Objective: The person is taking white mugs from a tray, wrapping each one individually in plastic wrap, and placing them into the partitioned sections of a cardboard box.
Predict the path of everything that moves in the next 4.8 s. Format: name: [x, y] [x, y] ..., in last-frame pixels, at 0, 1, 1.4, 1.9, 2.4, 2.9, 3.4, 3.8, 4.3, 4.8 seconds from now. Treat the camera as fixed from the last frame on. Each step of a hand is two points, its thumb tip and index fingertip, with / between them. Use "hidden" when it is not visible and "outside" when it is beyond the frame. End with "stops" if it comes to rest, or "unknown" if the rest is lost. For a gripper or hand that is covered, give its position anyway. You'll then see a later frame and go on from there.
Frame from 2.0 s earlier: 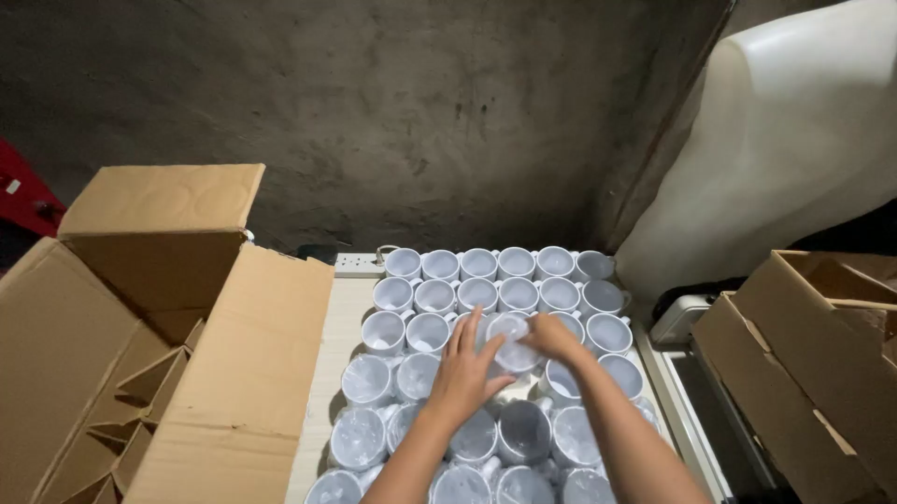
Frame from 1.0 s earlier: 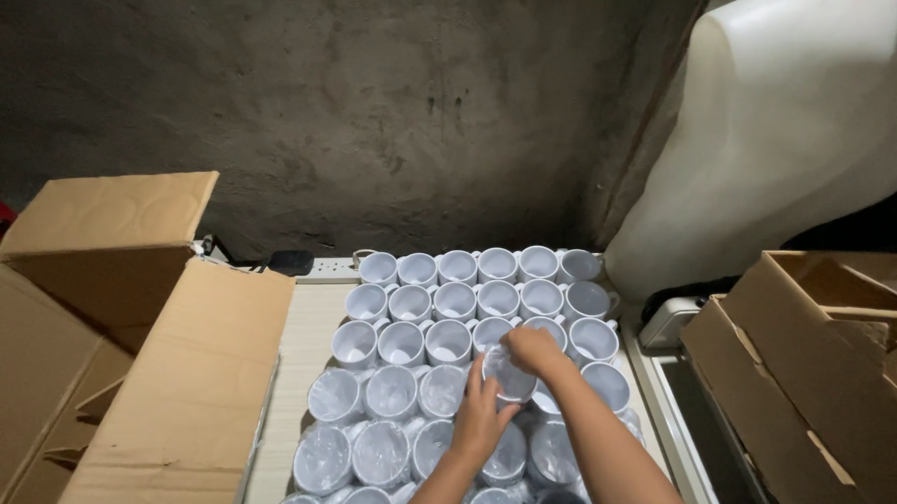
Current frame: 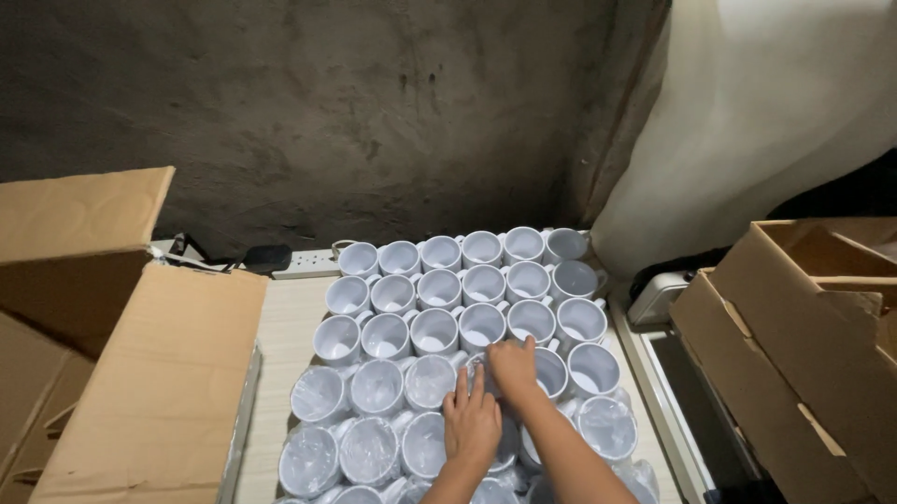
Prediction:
clear plastic bag: hidden outside outside outside outside [675, 296] [456, 389] [426, 404] [431, 393] [426, 386]
left hand: [496, 405]/[488, 404] [506, 397]/[499, 381] [515, 394]/[510, 375] outside outside [625, 298]/[633, 272] [414, 356]/[414, 345] [373, 385]/[360, 374] [403, 385]/[403, 383] [399, 372]/[398, 364]
right hand: [496, 358]/[496, 358] [747, 268]/[748, 255] outside outside outside [684, 302]/[706, 265] [493, 346]/[492, 349] [492, 350]/[489, 352] [480, 360]/[478, 353] [470, 370]/[467, 360]

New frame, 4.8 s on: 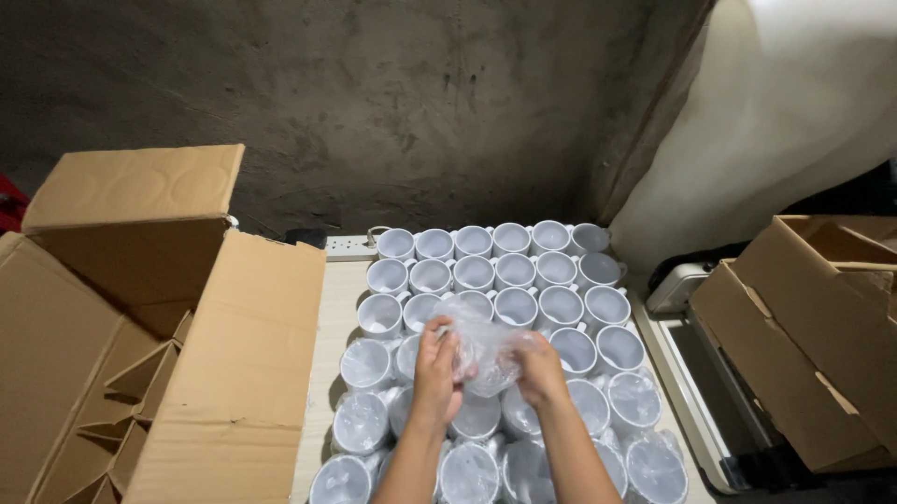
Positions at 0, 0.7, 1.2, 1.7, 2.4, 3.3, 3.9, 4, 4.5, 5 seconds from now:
white mug: [570, 351] [570, 351] [570, 351] [570, 351] [582, 333] [517, 353] [503, 342] [504, 341] [517, 339] [511, 334]
clear plastic bag: [482, 350] [520, 329] [529, 334] [512, 314] [503, 313] [499, 380] [489, 358] [489, 358] [538, 350] [543, 338]
left hand: [453, 339]/[452, 332] [509, 369]/[515, 352] [502, 360]/[510, 344] [489, 342]/[484, 321] [482, 339]/[479, 315] [484, 364]/[482, 335] [483, 337]/[484, 317] [485, 343]/[480, 326] [539, 357]/[522, 304] [526, 354]/[517, 303]
right hand: [513, 343]/[510, 334] [535, 329]/[545, 314] [552, 330]/[558, 319] [562, 372]/[579, 323] [564, 352]/[587, 298] [529, 349]/[548, 316] [488, 355]/[515, 309] [487, 351]/[515, 310] [537, 339]/[544, 336] [557, 321]/[554, 332]

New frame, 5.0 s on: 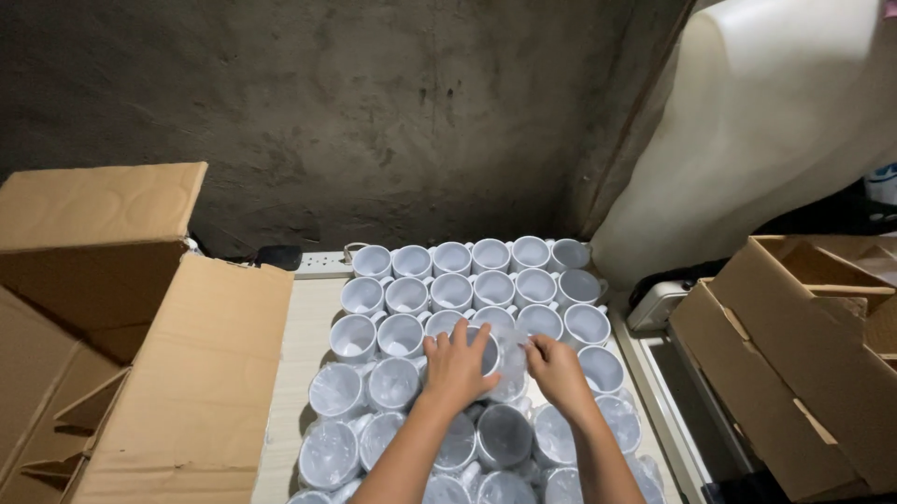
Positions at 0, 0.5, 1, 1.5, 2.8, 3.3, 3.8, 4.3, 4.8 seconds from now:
white mug: [479, 357] [486, 367] [478, 376] [476, 375] stops
clear plastic bag: [509, 364] [499, 387] [462, 391] [457, 386] [475, 359] [474, 356] [477, 363] stops
left hand: [495, 378]/[485, 326] [492, 383]/[480, 332] [448, 373]/[450, 392] [432, 365]/[437, 382] [491, 408]/[481, 384] [497, 401]/[490, 382] [491, 400]/[485, 396] [492, 400]/[483, 398] [490, 391]/[484, 395]
right hand: [526, 344]/[524, 355] [512, 341]/[526, 324] [483, 405]/[467, 347] [477, 400]/[464, 347] [457, 366]/[470, 376] [461, 355]/[467, 374] [483, 338]/[477, 356] [469, 340]/[468, 338] [489, 361]/[481, 363]

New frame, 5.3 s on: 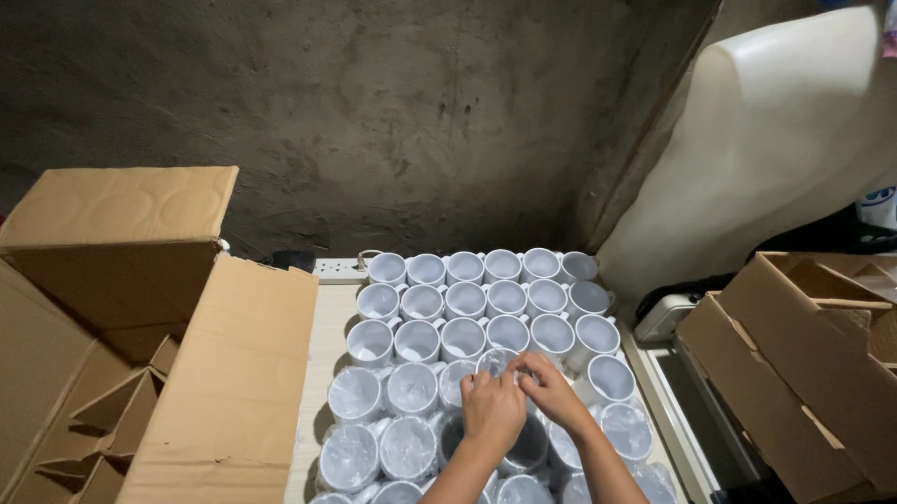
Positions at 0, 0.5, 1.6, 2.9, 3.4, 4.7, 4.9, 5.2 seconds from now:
white mug: [500, 374] [504, 371] [500, 375] [567, 355] [579, 375] [560, 377] stops
clear plastic bag: [499, 368] [503, 365] [500, 375] [567, 355] [579, 375] [560, 377] stops
left hand: [518, 385]/[512, 377] [516, 386]/[509, 379] [484, 380]/[482, 345] [549, 363]/[546, 324] [561, 386]/[553, 347] [560, 401]/[549, 385] [580, 405]/[562, 385] [576, 409]/[565, 396]
right hand: [521, 379]/[512, 372] [515, 377]/[515, 346] [519, 364]/[506, 346] [576, 335]/[564, 325] [585, 351]/[570, 344] [560, 373]/[559, 358] [565, 375]/[560, 362] [575, 380]/[558, 355]

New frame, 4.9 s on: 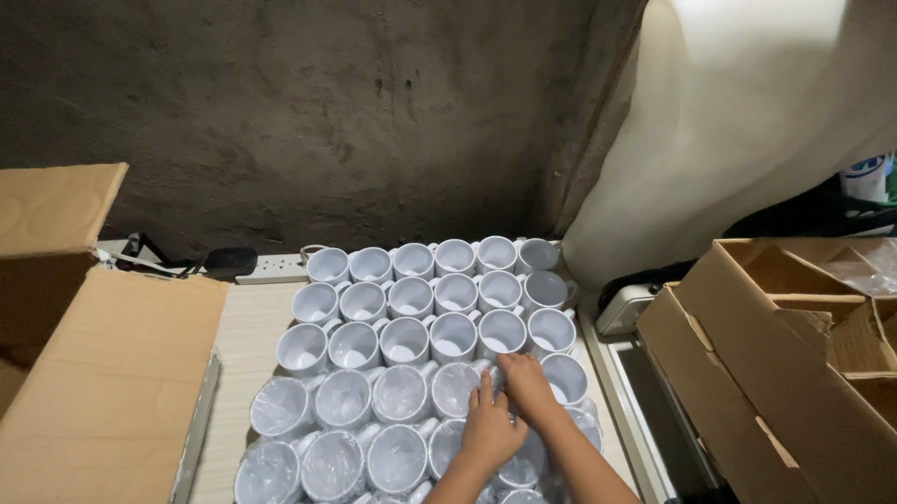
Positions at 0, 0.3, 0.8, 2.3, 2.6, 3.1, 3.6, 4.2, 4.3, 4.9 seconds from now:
white mug: [563, 379] [563, 379] [560, 374] [431, 371] stops
left hand: [519, 415]/[502, 393] [517, 417]/[507, 403] [516, 408]/[513, 383] [437, 415]/[394, 364] [430, 420]/[388, 367] [428, 422]/[387, 372] [435, 418]/[394, 369] [472, 378]/[424, 335] [517, 372]/[481, 325] outside
right hand: [507, 380]/[502, 367] [517, 386]/[499, 360] [541, 393]/[555, 351] [406, 402]/[426, 337] [398, 407]/[419, 341] [397, 406]/[426, 344] [403, 408]/[432, 342] [832, 299]/[872, 269] outside outside

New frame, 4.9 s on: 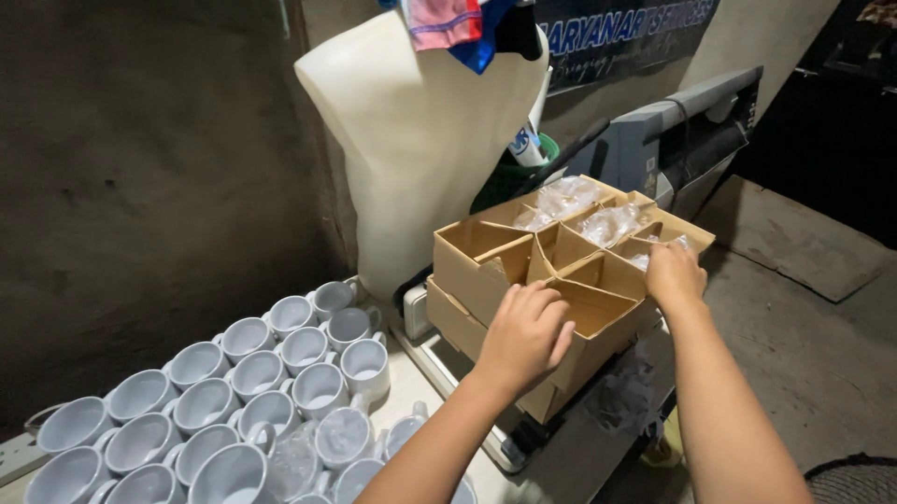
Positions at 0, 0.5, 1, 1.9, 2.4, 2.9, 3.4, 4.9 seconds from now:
clear plastic bag: [664, 253] [674, 224] [424, 304] outside outside outside outside outside
left hand: [568, 326]/[563, 305] [588, 327]/[582, 315] [428, 341]/[368, 294] outside outside outside outside outside
right hand: [658, 268]/[651, 259] [644, 228]/[647, 224] [428, 349]/[419, 335] outside outside/[204, 494] outside outside outside/[211, 439]

